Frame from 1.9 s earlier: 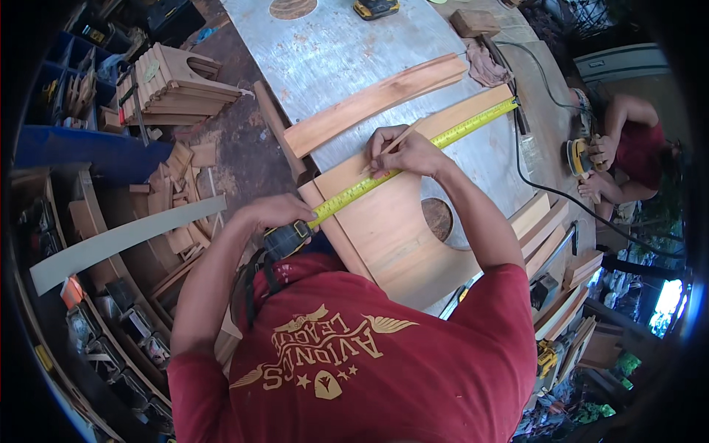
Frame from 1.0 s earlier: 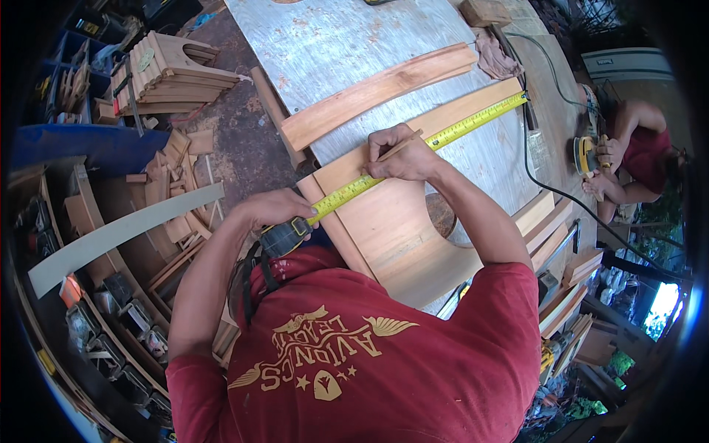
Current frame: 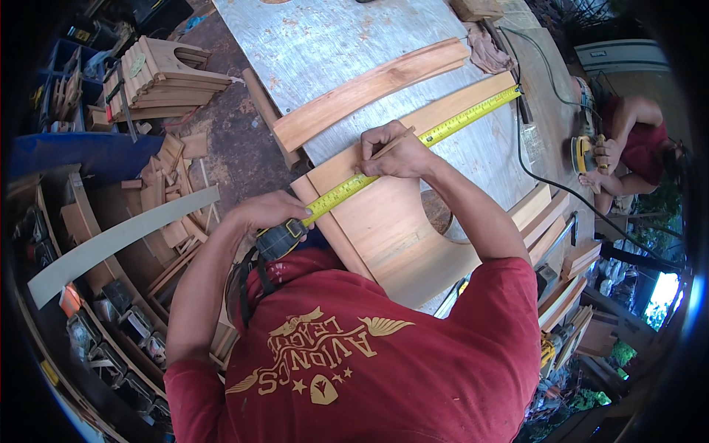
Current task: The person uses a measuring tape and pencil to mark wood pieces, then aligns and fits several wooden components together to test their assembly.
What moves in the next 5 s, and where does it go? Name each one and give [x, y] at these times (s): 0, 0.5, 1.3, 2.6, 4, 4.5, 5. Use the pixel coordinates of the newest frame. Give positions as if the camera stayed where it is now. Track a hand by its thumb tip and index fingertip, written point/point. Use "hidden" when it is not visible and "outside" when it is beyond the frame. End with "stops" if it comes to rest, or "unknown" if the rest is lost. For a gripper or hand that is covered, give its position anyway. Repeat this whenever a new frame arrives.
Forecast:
yellow and black tape measure: [279, 239] [297, 262] [300, 345] [352, 327] stops
wooden pencil: [390, 146] [433, 253] [497, 299] hidden [451, 268] stops
left hand: [310, 213]/[310, 225] [322, 231]/[328, 242] [322, 329]/[315, 327] [381, 311]/[378, 314] [382, 309]/[378, 315] [381, 315]/[378, 321] [382, 315]/[377, 321]
right hand: [363, 168]/[373, 162] [387, 247]/[405, 250] [489, 288]/[476, 286] [442, 287]/[450, 287] [434, 285]/[438, 284] stops

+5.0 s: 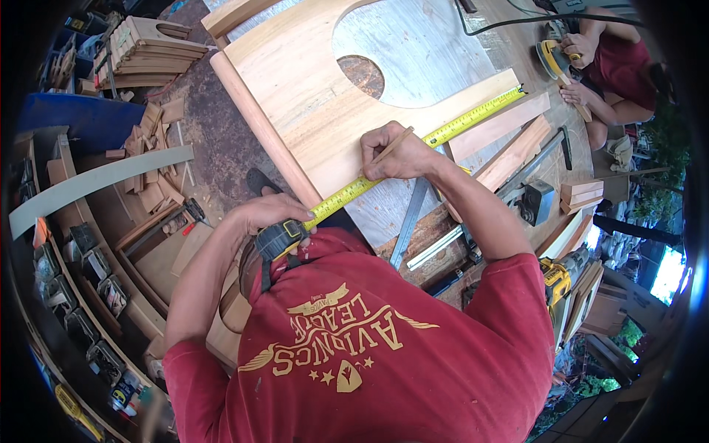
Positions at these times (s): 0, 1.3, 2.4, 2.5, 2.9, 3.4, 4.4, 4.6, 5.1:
yellow and black tape measure: [279, 238] [304, 241] [456, 277] [454, 265] stops
wooden pencil: [390, 148] [459, 193] hidden hidden [456, 314] [397, 299] [405, 231] [407, 216] [402, 214]
curved wooden slat: [239, 10] [239, 10] [239, 10] [239, 10] outside outside [311, 42] [301, 85] [307, 83]
left hand: [312, 215]/[311, 229] [333, 233]/[338, 199] [452, 287]/[464, 266] [446, 263]/[464, 241] [268, 2]/outside outside [276, 40]/[293, 15] [293, 75]/[306, 67] [266, 9]/[268, 5]
right hand: [369, 172]/[375, 167] [392, 174]/[415, 181] [444, 280]/[454, 274] [438, 271]/[451, 267] [448, 293]/[461, 300] [396, 283]/[407, 286] [379, 220]/[396, 225] [395, 189]/[399, 199] [394, 181]/[393, 186]

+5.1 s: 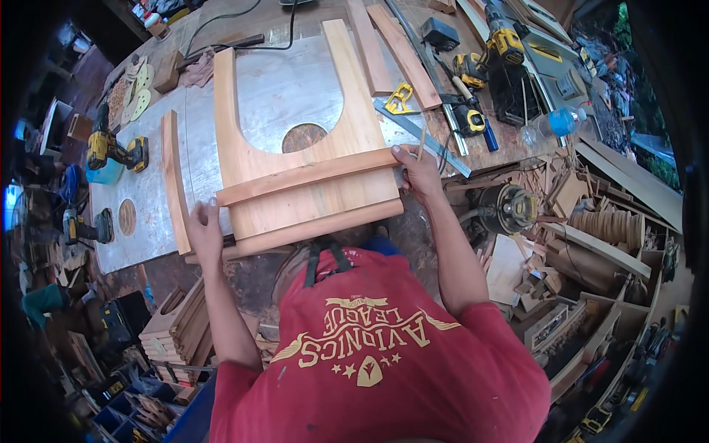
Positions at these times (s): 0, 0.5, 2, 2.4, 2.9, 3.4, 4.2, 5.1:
curved wooden slat: [308, 174] [302, 177] [298, 177] [296, 178] [294, 179] [297, 177] [300, 177] [294, 180]
left hand: [213, 198]/[207, 198] [218, 196]/[224, 203] [222, 194]/[216, 200] [223, 194]/[217, 201] [223, 196]/[216, 203] [219, 198]/[215, 204] [222, 196]/[221, 205] [225, 197]/[207, 200]

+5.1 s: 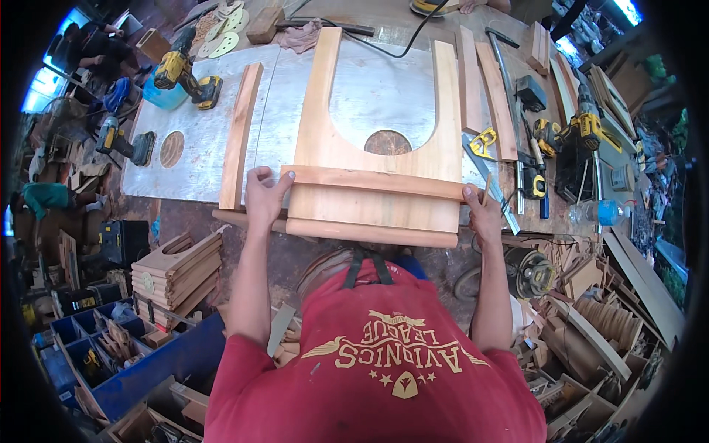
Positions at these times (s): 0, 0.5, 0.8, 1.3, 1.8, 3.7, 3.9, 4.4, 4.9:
wooden pencil: [486, 190] [482, 190] [475, 185] [364, 116] hidden hidden [514, 242] [518, 224] [499, 222]
curved wooden slat: [374, 182] [378, 182] [381, 185] [376, 194] [376, 197] [383, 176] [384, 179] [380, 184] [268, 142]
left hand: [291, 169]/[268, 165] [324, 179]/[312, 178] [362, 179]/[319, 189] [356, 187]/[308, 195] [362, 190]/[311, 202] [358, 174]/[319, 159] [362, 176]/[317, 166] [371, 191]/[372, 168] [272, 144]/[256, 145]
right hand: [466, 186]/[466, 190] [464, 186]/[465, 187] [457, 189]/[467, 185] [353, 122]/[353, 137] [312, 161]/[305, 166] [489, 222]/[488, 212] [510, 238]/[506, 231] [512, 219]/[514, 221] [495, 226]/[497, 223]

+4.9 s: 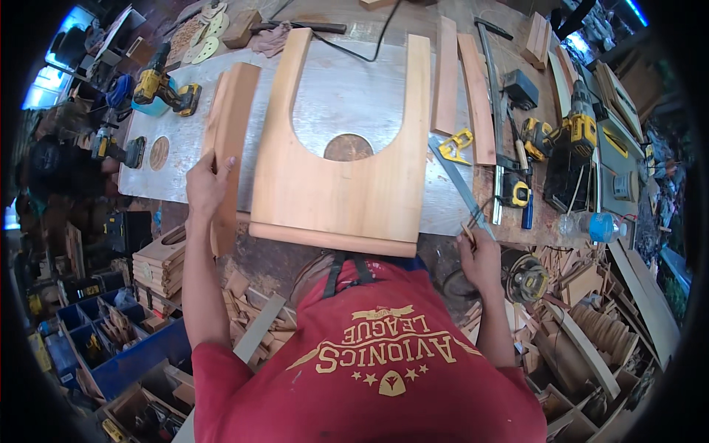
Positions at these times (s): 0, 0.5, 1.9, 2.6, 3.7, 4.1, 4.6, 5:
wooden pencil: [468, 234] [458, 195] [454, 189] [456, 189] [456, 189] [460, 191] [454, 187] [453, 186]
curved wooden slat: [229, 153] [341, 173] stops
left hand: [231, 156]/[220, 155] [353, 165]/[352, 163] [259, 162]/[257, 165] [259, 165]/[258, 166] [258, 164]/[257, 165] [261, 164]/[259, 165] [257, 164]/[254, 166] [256, 167]/[254, 169]
right hand: [462, 237]/[466, 234] [443, 185]/[459, 175] [429, 181]/[430, 189] [434, 181]/[436, 188] [432, 183]/[434, 188] [436, 184]/[437, 190] [428, 182]/[431, 190] [428, 181]/[430, 190]

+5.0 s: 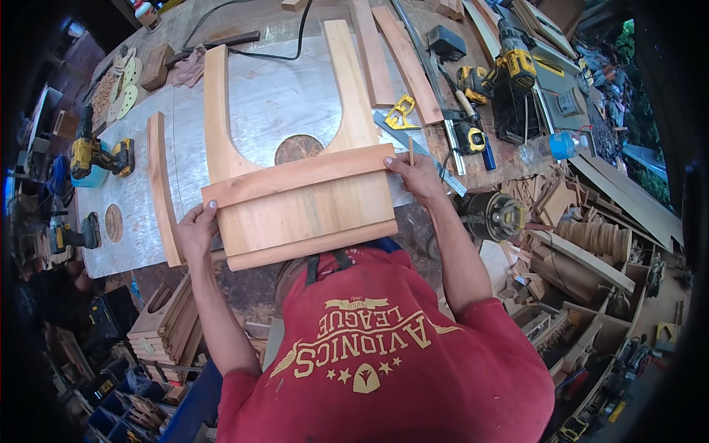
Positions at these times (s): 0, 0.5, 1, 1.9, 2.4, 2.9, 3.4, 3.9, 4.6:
left hand: [213, 200]/[212, 203] [213, 199]/[213, 202] [213, 201]/[211, 202] [214, 196]/[212, 198] [215, 197]/[212, 200] [215, 199]/[213, 202] [214, 199]/[212, 201] [211, 200]/[199, 197] [255, 188]/[223, 196]

